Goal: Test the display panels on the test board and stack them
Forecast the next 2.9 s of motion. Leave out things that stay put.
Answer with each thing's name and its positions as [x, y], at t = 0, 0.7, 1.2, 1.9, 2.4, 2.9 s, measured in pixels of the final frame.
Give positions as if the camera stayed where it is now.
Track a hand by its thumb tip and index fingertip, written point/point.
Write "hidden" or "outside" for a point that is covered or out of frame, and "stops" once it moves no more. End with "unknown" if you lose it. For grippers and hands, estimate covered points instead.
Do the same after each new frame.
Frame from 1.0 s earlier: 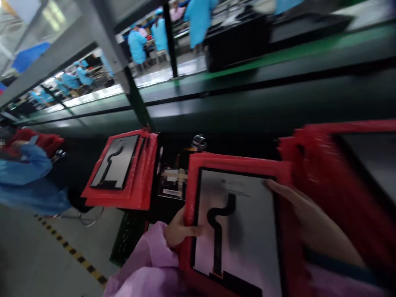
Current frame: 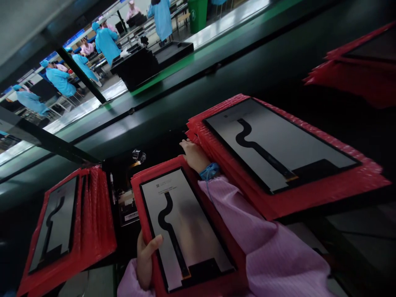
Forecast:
display panel with black ribbon cable: [186, 227] [182, 216] [182, 216] [182, 216] [185, 219] [185, 223]
red bubble wrap sleeve: [188, 229] [185, 221] [185, 221] [185, 220] [187, 223] [187, 226]
left hand: [160, 233]/[154, 225] [160, 217]/[156, 210] [160, 214]/[158, 212] [161, 214]/[157, 210] [161, 221]/[160, 218] [162, 222]/[160, 210]
right hand: [181, 154]/[176, 148] [180, 146]/[179, 144] [184, 147]/[177, 141] [226, 231]/[214, 212] [213, 225]/[212, 218] [141, 169]/[138, 155]

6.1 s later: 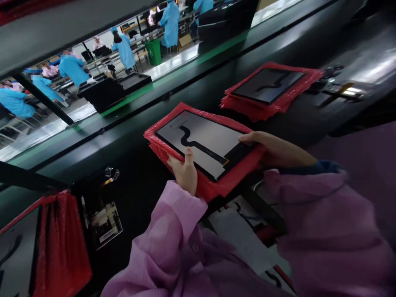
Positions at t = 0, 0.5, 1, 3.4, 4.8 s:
display panel with black ribbon cable: [204, 142] [209, 146] [204, 150] [152, 203] [152, 203]
red bubble wrap sleeve: [206, 147] [211, 150] [209, 151] [152, 204] [152, 204]
right hand: [236, 136]/[242, 148] [258, 143]/[258, 146] [244, 156]/[260, 161] [167, 219]/[172, 217] unknown

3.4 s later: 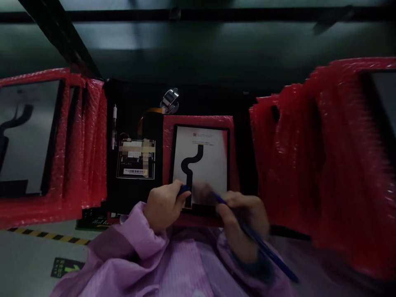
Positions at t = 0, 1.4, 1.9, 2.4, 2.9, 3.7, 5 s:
blue marker pen: [252, 235] hidden hidden hidden [301, 272] [263, 133] [234, 141]
blue pen cap: [183, 191] [169, 177] [167, 175] [214, 219] [207, 238] [254, 124] hidden
orange test ribbon cable: [147, 114] [147, 114] [147, 114] [147, 114] [147, 114] [147, 114] [146, 101]
left hand: [193, 189]/[182, 198] [180, 176]/[175, 174] [180, 173]/[172, 170] [220, 229]/[220, 216] [220, 248]/[226, 216] [194, 216]/[187, 180] [148, 98]/[146, 107]

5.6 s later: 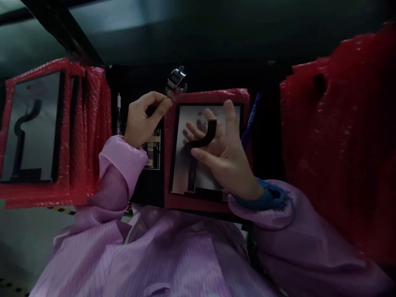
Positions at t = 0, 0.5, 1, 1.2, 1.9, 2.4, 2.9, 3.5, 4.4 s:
display panel with black ribbon cable: [206, 151] [206, 151] [206, 151] [206, 151] [206, 151] [206, 151] [206, 151] [203, 152] [191, 149]
orange test ribbon cable: [162, 102] [171, 122] [175, 136] [175, 136] [177, 137] [178, 138] [157, 145] stops
left hand: [172, 99]/[170, 107] [172, 122]/[175, 127] [175, 134]/[174, 141] [175, 134]/[174, 142] [178, 134]/[174, 143] [181, 138]/[177, 142] [174, 126]/[171, 120] [150, 165]/[158, 151] [154, 178]/[164, 173]
right hand: [190, 147]/[211, 100] [188, 145]/[190, 155] [185, 140]/[185, 148] [185, 141]/[185, 148] [185, 140]/[185, 149] [185, 142]/[185, 149] [212, 124]/[209, 121] [234, 128]/[233, 123] [258, 235]/[248, 171]

